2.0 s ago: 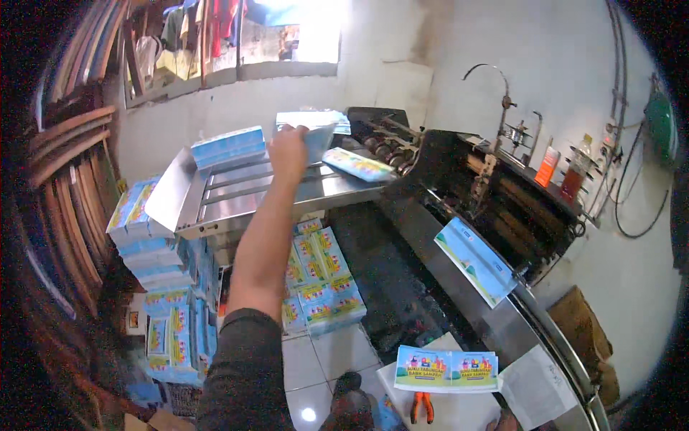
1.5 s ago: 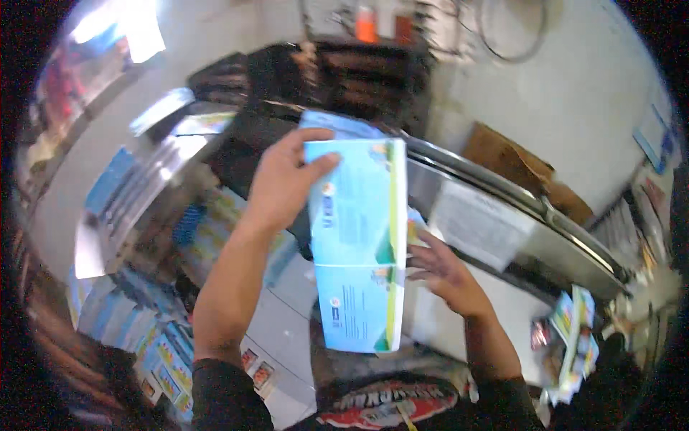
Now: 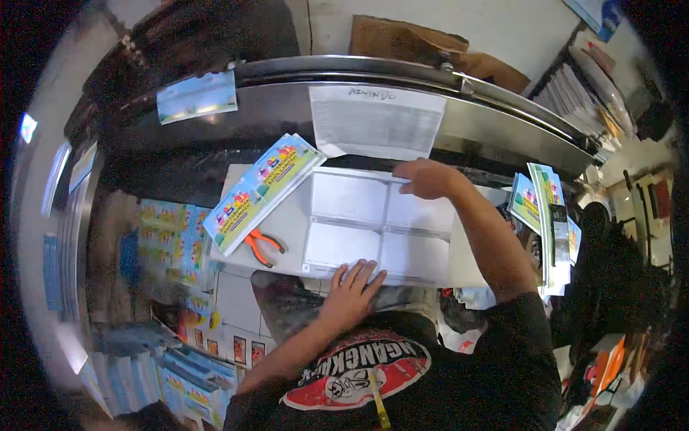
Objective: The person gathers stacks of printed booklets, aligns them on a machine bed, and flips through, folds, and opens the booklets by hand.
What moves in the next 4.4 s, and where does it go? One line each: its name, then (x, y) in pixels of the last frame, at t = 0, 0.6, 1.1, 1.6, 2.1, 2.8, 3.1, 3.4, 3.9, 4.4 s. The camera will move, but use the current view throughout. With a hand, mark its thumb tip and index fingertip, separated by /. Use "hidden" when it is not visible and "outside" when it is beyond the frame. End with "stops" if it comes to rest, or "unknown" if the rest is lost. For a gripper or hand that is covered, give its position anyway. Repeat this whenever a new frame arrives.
blue printed booklet: (379, 226) (341, 55) (334, 89) (334, 89) (334, 89) (188, 110) (181, 112) (122, 192) (244, 250) (312, 268)
left hand: (372, 299)/(382, 271) (335, 319)/(340, 304) (280, 334)/(275, 324) (265, 326)/(262, 318) (259, 326)/(256, 321) (157, 123)/(165, 124) (149, 133)/(154, 131) (111, 210)/(114, 208) (137, 328)/(122, 301) (149, 393)/(154, 374)
right hand: (401, 191)/(396, 177) (361, 77)/(350, 64) (354, 181)/(356, 173) (345, 180)/(351, 177) (343, 179)/(350, 175) (341, 173)/(350, 177) (343, 172)/(354, 175) (345, 179)/(354, 171) (284, 266)/(283, 238) (365, 267)/(362, 249)

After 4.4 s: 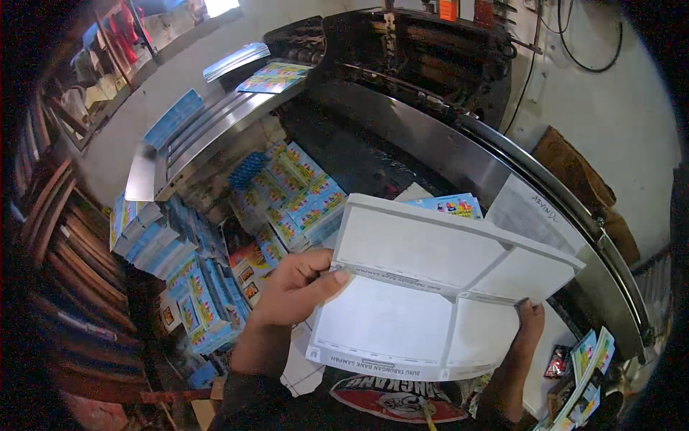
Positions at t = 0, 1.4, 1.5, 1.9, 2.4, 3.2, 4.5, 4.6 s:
blue printed booklet: (441, 291) (393, 337) (388, 335) (400, 336) (398, 341) (353, 271) (185, 90) (189, 83)
blue printed booklet: (264, 84) (264, 84) (264, 84) (264, 84) (264, 84) (264, 84) (223, 83) (213, 86)
left hand: (344, 275)/(359, 266) (386, 311)/(394, 309) (388, 311)/(397, 312) (384, 303)/(396, 308) (386, 310)/(399, 311) (318, 229)/(321, 226) (185, 98)/(179, 99) (188, 90)/(180, 91)
right hand: (522, 299)/(517, 291) (427, 319)/(428, 311) (428, 322)/(431, 314) (430, 321)/(419, 306) (424, 321)/(427, 308) (409, 289)/(410, 281) (217, 76)/(211, 72) (211, 78)/(206, 73)

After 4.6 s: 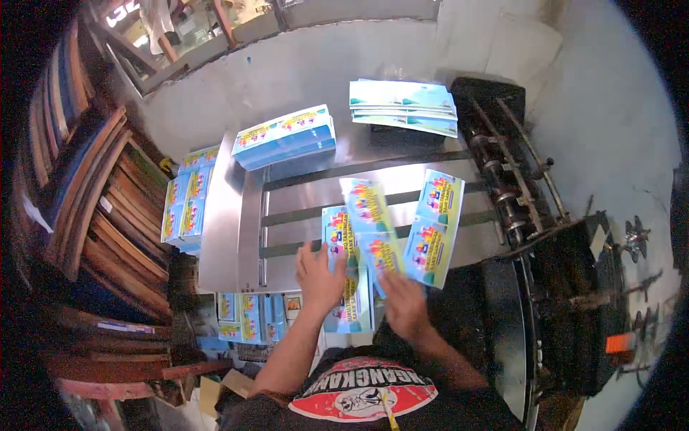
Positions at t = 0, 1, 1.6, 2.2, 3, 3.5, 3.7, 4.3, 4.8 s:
blue printed booklet: (347, 275) hidden hidden (319, 204) (319, 204) hidden hidden hidden hidden
blue printed booklet: (374, 235) (323, 225) (316, 226) (348, 247) (339, 200) stops
blue printed booklet: (434, 227) (434, 227) (434, 227) (434, 210) (374, 223) (340, 232) (337, 232) (326, 244) (347, 237)
left hand: (338, 260)/(321, 244) (307, 243)/(326, 231) (245, 238)/(277, 213) (361, 249)/(331, 220) (352, 222)/(346, 204) (276, 245)/(303, 228) (253, 247)/(288, 220) (244, 245)/(280, 216) (292, 278)/(324, 243)
right hand: (387, 301)/(381, 281) (357, 246)/(354, 232) (375, 247)/(370, 238) (402, 256)/(418, 224) (365, 248)/(371, 223) (371, 243)/(369, 225) (375, 247)/(371, 231) (362, 258)/(359, 245) (338, 193)/(351, 183)

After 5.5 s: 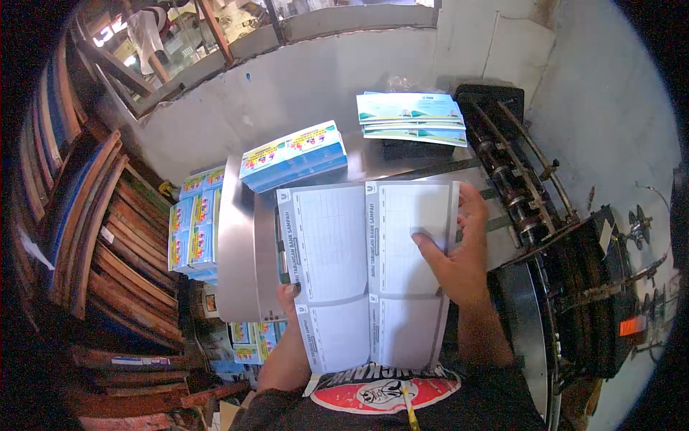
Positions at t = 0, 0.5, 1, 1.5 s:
blue printed booklet: hidden hidden (376, 273) (406, 237)
blue printed booklet: (376, 231) (376, 231) (391, 267) (421, 233)
blue printed booklet: (369, 282) (386, 264) (385, 264) (428, 230)
left hand: (296, 287)/(320, 243) (360, 259)/(355, 239) (376, 262)/(361, 254) (418, 243)/(426, 224)
right hand: (419, 237)/(459, 186) (409, 235)/(429, 202) (404, 279)/(408, 254) (464, 228)/(473, 195)

